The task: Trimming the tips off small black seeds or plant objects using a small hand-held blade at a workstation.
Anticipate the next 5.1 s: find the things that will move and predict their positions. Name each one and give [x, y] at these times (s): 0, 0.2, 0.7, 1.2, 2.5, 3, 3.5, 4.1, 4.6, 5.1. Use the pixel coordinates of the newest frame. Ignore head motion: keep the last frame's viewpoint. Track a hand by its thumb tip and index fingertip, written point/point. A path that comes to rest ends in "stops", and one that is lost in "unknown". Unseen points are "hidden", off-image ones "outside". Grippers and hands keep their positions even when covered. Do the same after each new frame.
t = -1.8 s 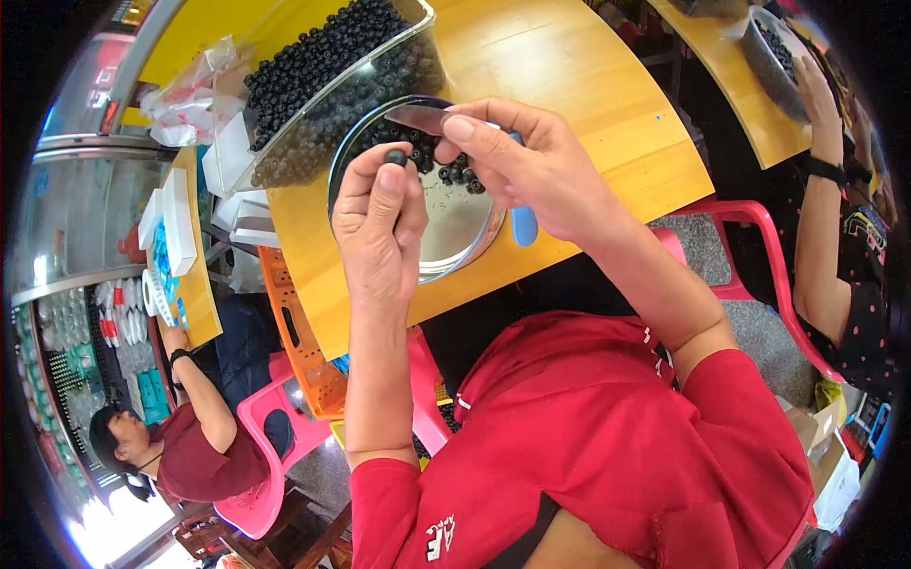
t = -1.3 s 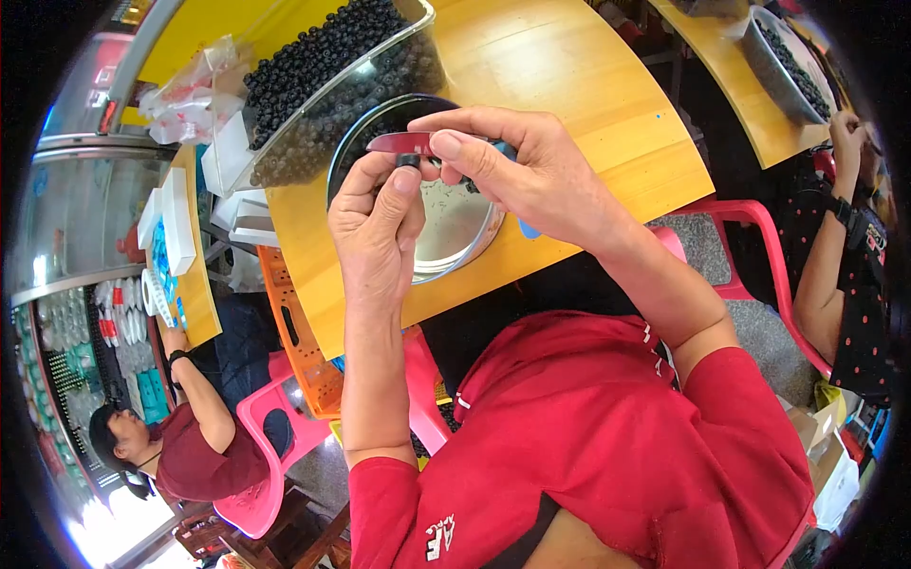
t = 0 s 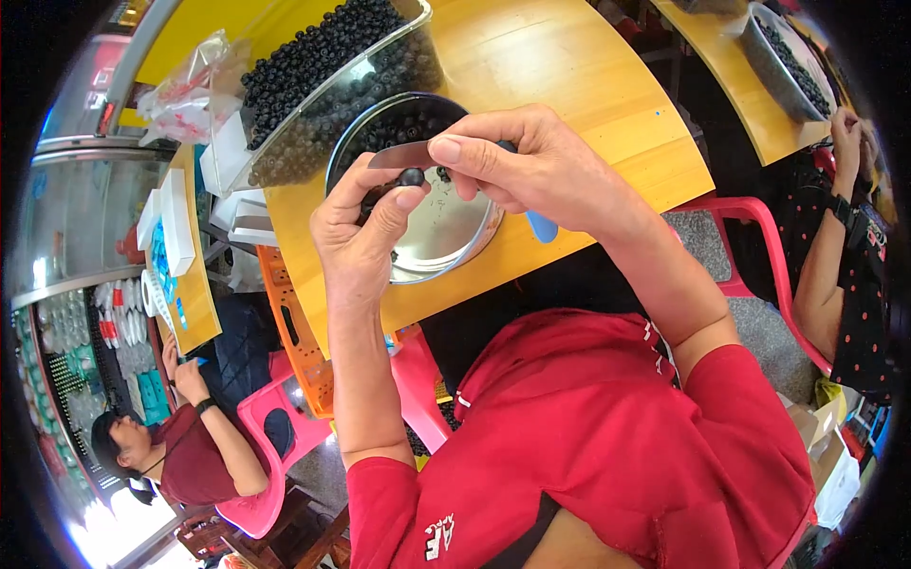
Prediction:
small knife with blue handle: [481, 151] [475, 139] [473, 132] [470, 141] [468, 137] [480, 113] [490, 122] [493, 122] [485, 134] [476, 135]
handful of small black beads: [411, 178] [406, 167] [415, 163] [411, 159] [419, 170] [346, 204] hidden hidden [420, 158] [417, 169]
left hand: [412, 187]/[405, 168] [407, 178]/[407, 152] [403, 177]/[417, 145] [400, 172]/[412, 143] [410, 183]/[424, 148] [303, 174]/[348, 170] [402, 243]/[383, 231] [424, 182]/[430, 173] [431, 174]/[426, 143] [426, 182]/[417, 158]
right hand: [444, 149]/[438, 175] [432, 145]/[426, 158] [427, 145]/[414, 142] [448, 137]/[423, 144] [432, 153]/[422, 147] [448, 121]/[439, 122] [459, 129]/[447, 131] [461, 124]/[449, 130] [442, 147]/[443, 143] [430, 146]/[431, 147]

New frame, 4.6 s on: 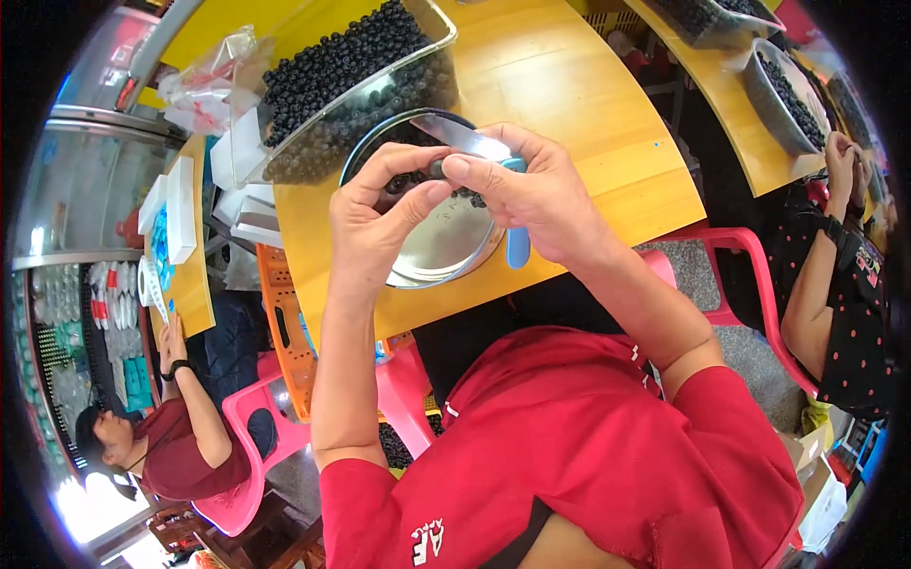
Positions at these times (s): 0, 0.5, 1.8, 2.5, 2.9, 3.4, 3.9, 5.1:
small knife with blue handle: [498, 152] [490, 153] [501, 143] [533, 134] [517, 137] [495, 157] [494, 160] [487, 168]
handful of small black beads: [436, 169] [432, 179] [400, 185] [428, 177] [443, 174] [429, 175] [441, 183] [423, 176]
left hand: [445, 185]/[442, 156] [439, 192]/[432, 169] [379, 168]/[412, 155] [455, 191]/[441, 179] [458, 183]/[444, 160] [446, 186]/[432, 164] [452, 197]/[443, 173] [414, 185]/[416, 164]
right hand: [458, 160]/[459, 157] [448, 158]/[447, 160] [475, 143]/[440, 138] [516, 125]/[484, 129] [480, 132]/[470, 132] [458, 155]/[450, 160] [459, 161]/[442, 155] [463, 162]/[429, 162]

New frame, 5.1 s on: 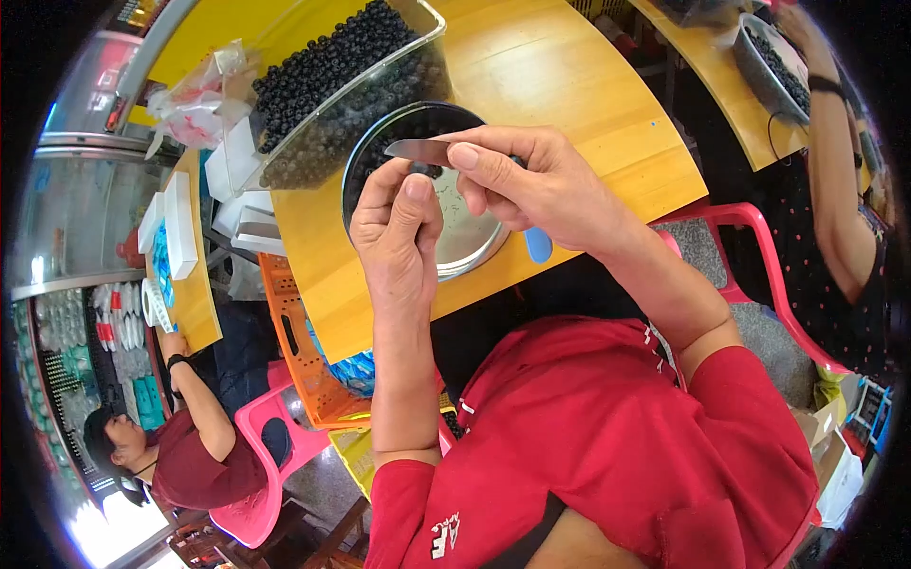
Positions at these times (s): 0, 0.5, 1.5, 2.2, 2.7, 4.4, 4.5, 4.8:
small knife with blue handle: [487, 156] [482, 157] [534, 124] [542, 116] [499, 135] [488, 151] [487, 151] [500, 131]
handful of small black beads: [421, 169] [418, 169] [419, 192] [421, 173] [433, 153] [430, 167] [430, 168] [365, 252]
left hand: [413, 179]/[414, 159] [408, 176]/[405, 157] [436, 160]/[450, 165] [468, 168]/[462, 146] [456, 167]/[441, 141] [423, 181]/[421, 159] [423, 181]/[422, 159] [326, 220]/[359, 218]
right hand: [462, 152]/[427, 154] [451, 153]/[421, 151] [514, 110]/[476, 113] [516, 105]/[490, 107] [471, 137]/[448, 139] [463, 148]/[437, 143] [462, 147]/[438, 143] [479, 128]/[451, 134]

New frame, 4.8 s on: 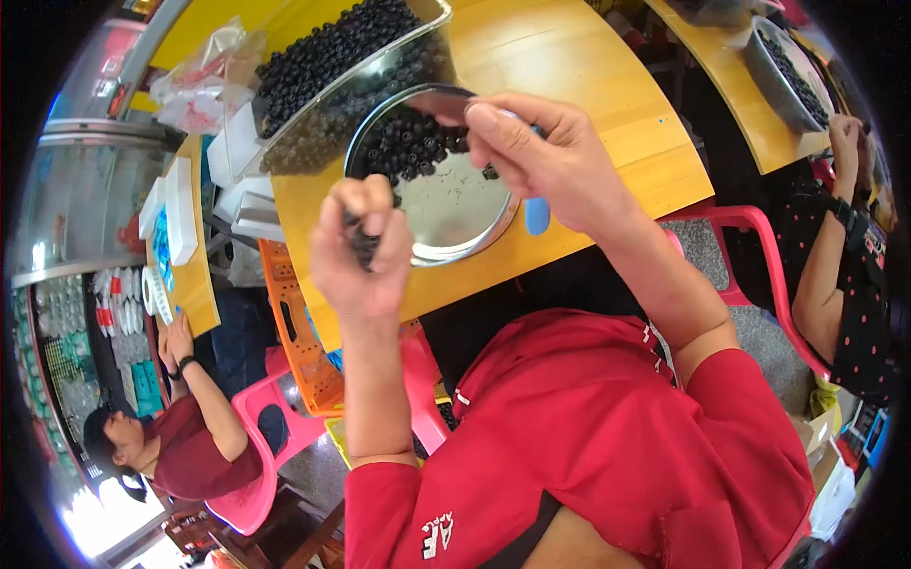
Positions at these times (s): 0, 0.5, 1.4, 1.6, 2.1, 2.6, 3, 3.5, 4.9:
small knife with blue handle: [504, 119] [514, 110] [530, 96] [535, 91] [499, 121] [494, 124] [494, 119] [486, 137] [548, 100]
handful of small black beads: [362, 239] [312, 431] hidden hidden hidden hidden hidden hidden hidden
left hand: [322, 206]/[356, 205] [298, 422]/[301, 412] [472, 185]/[476, 168] [485, 179]/[486, 166] [452, 159]/[438, 130] [457, 160]/[433, 137] [447, 156]/[428, 127] [424, 159]/[425, 136] [467, 163]/[463, 146]
right hand: [482, 115]/[453, 121] [506, 89]/[467, 84] [523, 78]/[487, 82] [531, 77]/[495, 81] [476, 115]/[456, 124] [453, 133]/[449, 140] [458, 131]/[460, 138] [465, 130]/[435, 119] [531, 88]/[504, 98]

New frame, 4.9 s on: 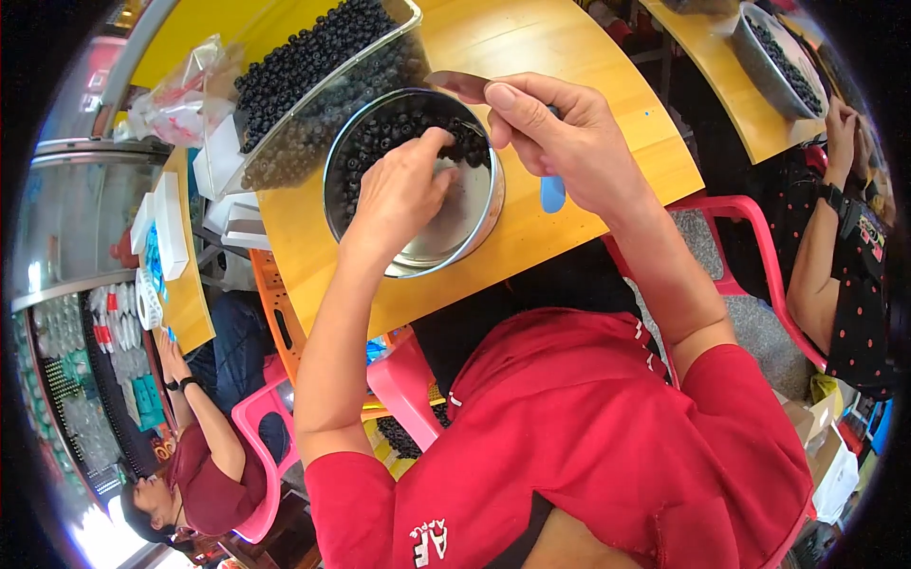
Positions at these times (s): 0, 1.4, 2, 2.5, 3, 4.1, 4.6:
small knife with blue handle: [521, 102] [476, 117] [468, 127] [463, 146] [464, 144] [519, 101] [513, 106]
handful of small black beads: hidden [409, 143] [419, 158] [405, 161] [404, 163] hidden [433, 156]
left hand: [446, 168]/[442, 151] [422, 162]/[412, 136] [436, 168]/[424, 145] [399, 170]/[399, 146] [396, 176]/[396, 148] [371, 149]/[388, 144] [435, 175]/[421, 163]
right hand: [503, 91]/[476, 103] [443, 122]/[422, 110] [428, 139]/[414, 121] [440, 143]/[408, 126] [437, 141]/[409, 138] [500, 95]/[471, 107] [476, 104]/[459, 109]

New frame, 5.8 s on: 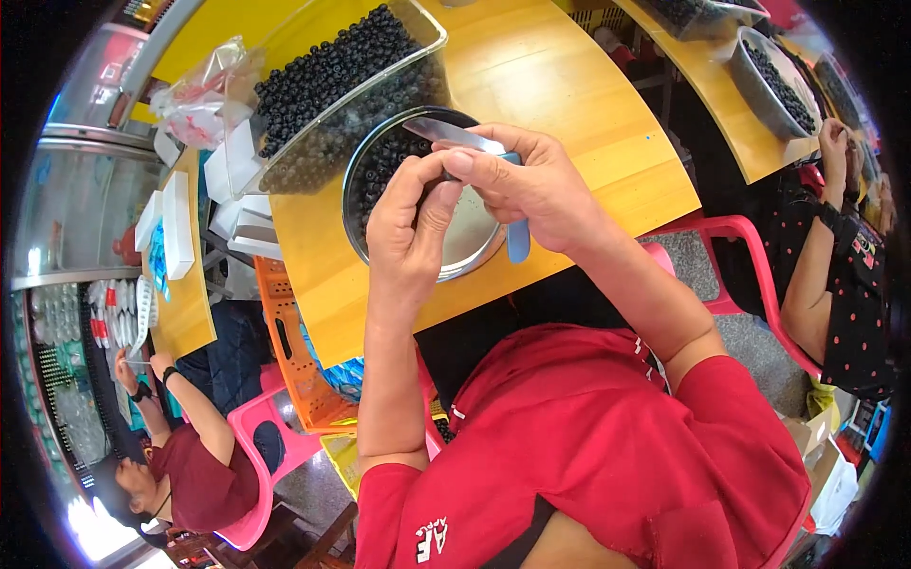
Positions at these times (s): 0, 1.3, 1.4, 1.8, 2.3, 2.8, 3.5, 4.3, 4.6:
small knife with blue handle: [494, 148] [496, 174] [497, 174] [503, 147] [521, 139] [498, 143] [480, 155] [483, 160] [483, 171]
handful of small black beads: [447, 174] [444, 193] [442, 195] [402, 206] [424, 188] [447, 171] [439, 176] [416, 183] [420, 187]
left hand: [453, 183]/[457, 162] [448, 200]/[443, 178] [445, 205]/[440, 182] [388, 180]/[414, 174] [418, 184]/[409, 176] [446, 179]/[445, 163] [445, 190]/[431, 165] [411, 193]/[413, 172] [410, 198]/[411, 179]
right hand: [458, 154]/[443, 150] [478, 169]/[447, 163] [477, 171]/[446, 172] [490, 141]/[465, 154] [508, 131]/[479, 140] [463, 144]/[450, 143] [452, 156]/[432, 151] [464, 152]/[431, 149] [459, 169]/[431, 163]

